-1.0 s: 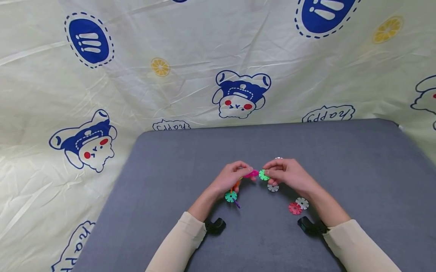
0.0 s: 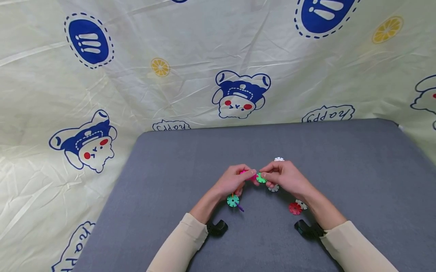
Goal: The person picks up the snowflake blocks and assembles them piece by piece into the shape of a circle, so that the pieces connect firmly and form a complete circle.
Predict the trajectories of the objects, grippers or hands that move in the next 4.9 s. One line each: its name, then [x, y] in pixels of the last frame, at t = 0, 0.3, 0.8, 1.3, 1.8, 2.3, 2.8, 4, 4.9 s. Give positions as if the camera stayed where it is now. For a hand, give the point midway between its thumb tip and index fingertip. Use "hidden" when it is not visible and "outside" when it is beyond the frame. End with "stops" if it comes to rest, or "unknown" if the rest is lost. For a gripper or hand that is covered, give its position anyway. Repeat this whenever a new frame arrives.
dark green snowflake block: [276, 168] [276, 168] [276, 168] [276, 168] [276, 168] [277, 169] [279, 169] [266, 171] [265, 170]
left hand: [262, 174] [262, 175] [262, 175] [264, 173] [262, 166] stops
right hand: [267, 174] [266, 174] [266, 174] [268, 168] [280, 161] [283, 167] [285, 166] [272, 170] [272, 172]

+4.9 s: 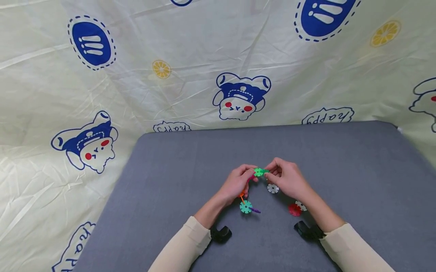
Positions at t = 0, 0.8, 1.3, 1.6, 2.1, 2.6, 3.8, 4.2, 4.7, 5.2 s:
multicolored snowflake block chain: [243, 195] [240, 196] [240, 198] [240, 199] [240, 200] [240, 201] [240, 203] [240, 204] stops
light green snowflake block: [259, 172] [254, 174] [255, 176] [252, 177] [251, 178] [252, 178] [248, 175] [247, 175] [245, 175] hidden
dark green snowflake block: [265, 172] [258, 173] [259, 174] [257, 174] [257, 176] [258, 175] [255, 175] [255, 176] [251, 176] [248, 176]
white snowflake block: [273, 188] [273, 188] [274, 188] [274, 187] [273, 185] [268, 175] [263, 176] [263, 176] [261, 175] [257, 172]
right hand: [272, 173] [272, 184] [278, 189] [278, 188] [277, 181] [274, 171] [270, 171] stops

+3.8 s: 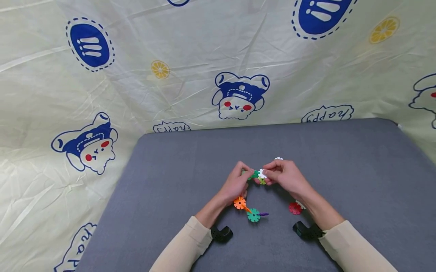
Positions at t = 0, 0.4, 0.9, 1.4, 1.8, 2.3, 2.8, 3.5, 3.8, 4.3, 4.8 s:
multicolored snowflake block chain: [240, 202] [240, 203] [245, 206] [243, 204] [243, 203] [243, 203] [243, 203] [245, 205] [246, 207] [253, 208] [250, 210]
light green snowflake block: [247, 175] [246, 174] [244, 175] hidden hidden hidden hidden hidden hidden [247, 184] hidden
dark green snowflake block: [255, 175] [255, 175] [251, 175] [248, 176] [246, 174] [245, 175] [245, 175] [247, 176] [249, 178] [249, 180] [247, 182]
white snowflake block: [262, 175] [262, 175] [261, 174] [256, 171] [253, 169] [253, 170] [252, 169] [254, 171] [256, 172] [256, 174] [253, 176]
yellow-green snowflake block: [262, 181] [262, 181] [262, 181] [262, 181] [263, 179] [263, 174] [262, 172] [262, 172] [263, 172] [263, 172] [259, 173]
right hand: [269, 170] [269, 170] [267, 170] [270, 171] [270, 177] [271, 173] [270, 171] [270, 174] [270, 173] [269, 172] [277, 165]

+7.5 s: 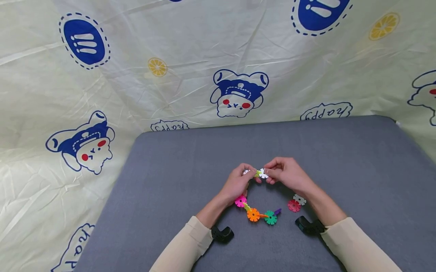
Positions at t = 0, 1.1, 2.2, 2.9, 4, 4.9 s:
red snowflake block: [294, 206] [294, 206] [294, 205] [293, 192] [274, 176] [269, 176]
right hand: [270, 169] [271, 168] [298, 203] [298, 194] [282, 176] [278, 178]

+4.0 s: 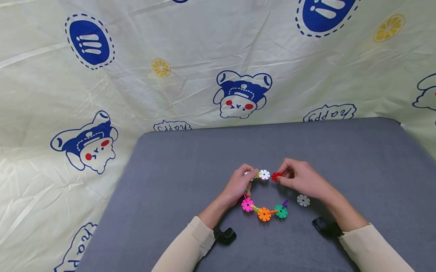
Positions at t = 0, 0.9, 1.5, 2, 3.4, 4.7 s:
white snowflake block: [303, 200] [303, 200] [303, 200] [303, 200] [301, 192] [277, 181]
right hand: [285, 177] [281, 179] [280, 180] [282, 180] [305, 192] [284, 178]

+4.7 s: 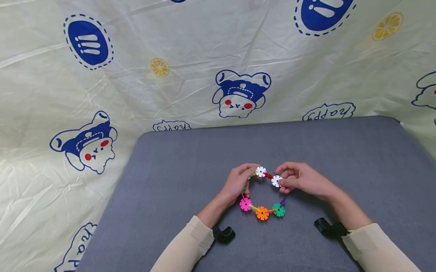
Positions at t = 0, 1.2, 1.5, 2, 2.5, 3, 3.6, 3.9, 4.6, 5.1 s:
multicolored snowflake block chain: [253, 209] [255, 208] [256, 203] stops
yellow-green snowflake block: [255, 174] [253, 172] [250, 170] [247, 165] [249, 167] [251, 168] [249, 170] stops
white snowflake block: [261, 172] [259, 169] [256, 166] [251, 162] [254, 164] [256, 166] [254, 166] [254, 166] [256, 169] [257, 168]
red snowflake block: [269, 176] [266, 173] [263, 169] [259, 165] [262, 167] [263, 169] [262, 169] [262, 169] [264, 172] [265, 173]
white snowflake block: [277, 181] [273, 177] [270, 172] [266, 167] [269, 169] [270, 173] [269, 173] [268, 172] [271, 176] [271, 177]
left hand: [265, 166] [263, 165] [259, 162] [255, 159] [258, 161] [259, 161] [259, 162] stops
right hand: [283, 177] [277, 174] [280, 173] [279, 177] [277, 171] [276, 174] [275, 175] [274, 175] [275, 179] [277, 180]

